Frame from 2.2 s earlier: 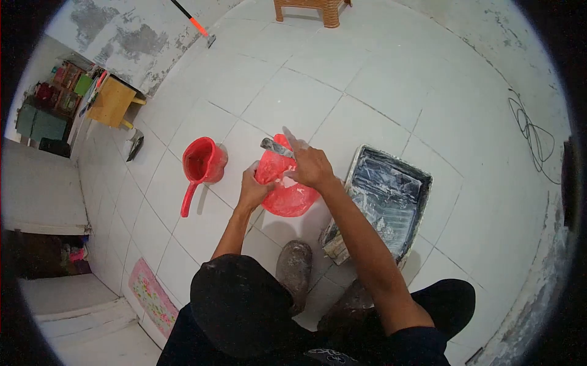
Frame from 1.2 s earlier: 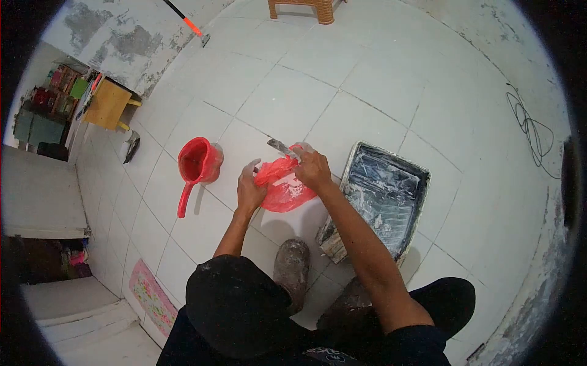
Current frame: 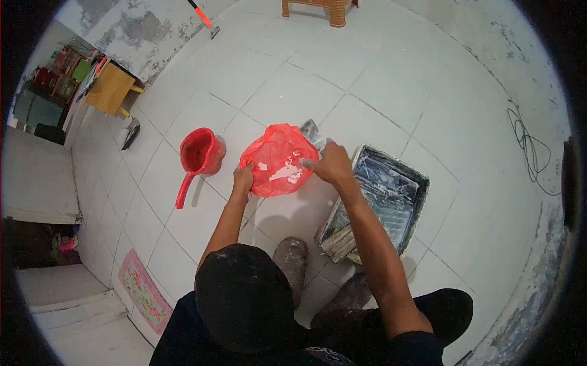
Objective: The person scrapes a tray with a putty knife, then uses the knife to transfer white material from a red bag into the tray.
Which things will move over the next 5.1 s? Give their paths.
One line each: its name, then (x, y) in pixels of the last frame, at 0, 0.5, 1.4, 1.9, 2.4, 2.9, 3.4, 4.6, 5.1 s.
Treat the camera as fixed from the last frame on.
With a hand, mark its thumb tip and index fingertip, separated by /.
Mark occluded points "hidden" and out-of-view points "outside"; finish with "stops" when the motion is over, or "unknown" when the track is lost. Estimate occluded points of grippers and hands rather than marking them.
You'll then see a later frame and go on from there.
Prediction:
red plastic bag: (279, 161) (278, 163) (293, 167) (287, 167) (293, 172) (284, 163) (289, 162) (281, 160) (281, 160)
metal putty knife: (316, 138) (315, 144) (323, 152) (324, 150) (314, 140) (307, 169) (307, 171) (297, 171) (294, 172)
left hand: (253, 162)/(254, 160) (254, 163)/(250, 159) (261, 168)/(264, 170) (254, 171)/(257, 170) (262, 167)/(263, 164) (253, 161)/(259, 159) (260, 163)/(268, 158) (252, 158)/(262, 152) (253, 159)/(262, 152)
right hand: (305, 160)/(325, 150) (311, 163)/(318, 156) (320, 168)/(327, 162) (320, 163)/(332, 154) (308, 151)/(319, 155) (317, 184)/(316, 178) (312, 180)/(317, 175) (305, 179)/(308, 174) (300, 178)/(301, 171)

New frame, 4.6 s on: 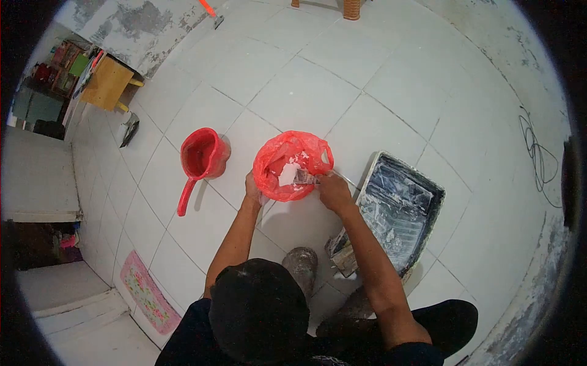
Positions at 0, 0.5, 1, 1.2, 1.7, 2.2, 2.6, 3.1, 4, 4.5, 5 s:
red plastic bag: (293, 166) (292, 166) (295, 163) (301, 160) (313, 156) (314, 158) (316, 159) (314, 160) (309, 161) (307, 166) (302, 166)
metal putty knife: (309, 178) (305, 179) (311, 178) (319, 175) (341, 174) (401, 179) (395, 184) (396, 188) (324, 178) (316, 183) (314, 181)
left hand: (260, 163)/(271, 157) (261, 165)/(271, 157) (271, 163)/(280, 153) (274, 157)/(286, 147) (287, 152)/(299, 142) (285, 153)/(298, 144) (282, 151)/(294, 146) (279, 152)/(290, 144) (272, 153)/(284, 145) (273, 158)/(287, 151) (269, 159)/(283, 152)
right hand: (317, 188)/(320, 182) (312, 187)/(313, 178) (318, 186)/(319, 176) (327, 185)/(326, 176) (352, 188)/(354, 178) (407, 194)/(411, 181) (399, 199)/(403, 190) (401, 199)/(401, 189) (333, 187)/(335, 184) (326, 193)/(327, 188) (322, 192)/(322, 184)

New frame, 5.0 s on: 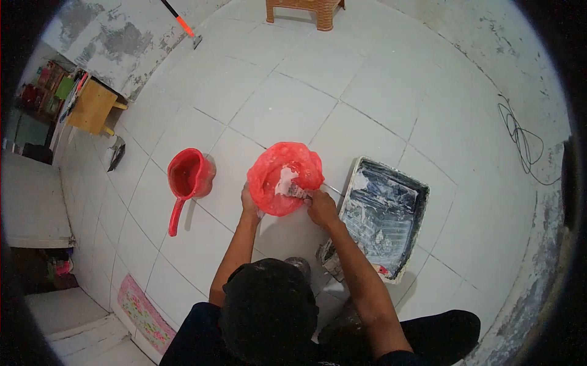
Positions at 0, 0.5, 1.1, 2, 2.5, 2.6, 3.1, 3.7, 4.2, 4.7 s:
red plastic bag: (285, 178) (285, 172) (292, 170) (291, 171) (288, 170) (287, 170) (289, 172) (281, 170) (270, 168) (270, 171)
metal putty knife: (299, 192) (307, 188) (381, 181) (385, 188) (312, 180) (307, 181) (305, 181) (301, 183) (306, 184) (385, 189)
left hand: (253, 175)/(266, 166) (256, 175)/(266, 167) (263, 171)/(273, 162) (261, 174)/(271, 166) (259, 171)/(271, 165) (258, 172)/(269, 166) (261, 167)/(273, 160) (254, 167)/(265, 159) (240, 172)/(249, 166) (224, 186)/(229, 183)
right hand: (307, 201)/(307, 194) (317, 199)/(317, 188) (387, 194)/(390, 186) (389, 203)/(393, 193) (320, 194)/(324, 186) (313, 193)/(318, 189) (313, 191)/(316, 188) (310, 193)/(313, 185) (318, 197)/(320, 190) (389, 206)/(394, 195)

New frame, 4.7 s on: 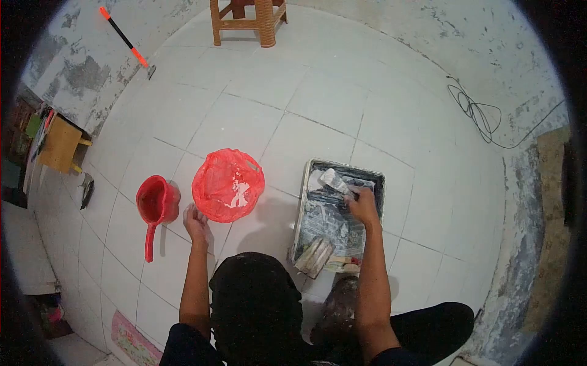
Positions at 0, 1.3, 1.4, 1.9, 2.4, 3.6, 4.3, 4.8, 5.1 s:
metal putty knife: (338, 184) (323, 178) (322, 178) (332, 175) (334, 178) (331, 178) (334, 176) (338, 176) (314, 178)
left hand: (190, 207)/(194, 204) (188, 237)/(186, 231) (187, 238)/(185, 232) (190, 238)/(187, 232) (190, 238)/(187, 232) (189, 239)/(185, 233) (145, 229)/(135, 228) (154, 219)/(159, 234) (173, 227)/(170, 228)
right hand: (345, 198)/(348, 188) (327, 177)/(328, 168) (327, 176)/(332, 166) (341, 177)/(340, 174) (338, 178)/(342, 172) (338, 180)/(338, 172) (345, 182)/(343, 175) (350, 185)/(352, 174) (325, 187)/(325, 177)

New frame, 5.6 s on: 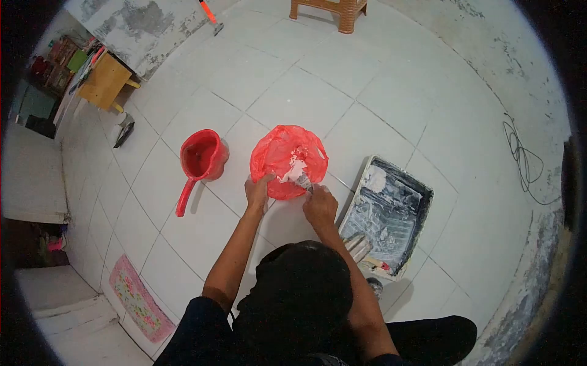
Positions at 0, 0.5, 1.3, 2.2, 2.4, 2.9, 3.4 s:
red plastic bag: (289, 162) (296, 161) (285, 158) (288, 164) (287, 163) (278, 155) (271, 157)
metal putty knife: (305, 182) (312, 176) (305, 175) (302, 182) (302, 181) (308, 177) (392, 176)
left hand: (275, 174)/(269, 168) (272, 176)/(273, 168) (263, 173)/(265, 165) (271, 175)/(275, 169) (271, 175)/(274, 169) (263, 164)/(264, 160) (249, 178)/(241, 177)
right hand: (308, 194)/(312, 189) (318, 188)/(320, 186) (315, 187)/(318, 179) (312, 194)/(315, 188) (312, 193)/(315, 185) (320, 189)/(322, 179) (399, 190)/(401, 179)

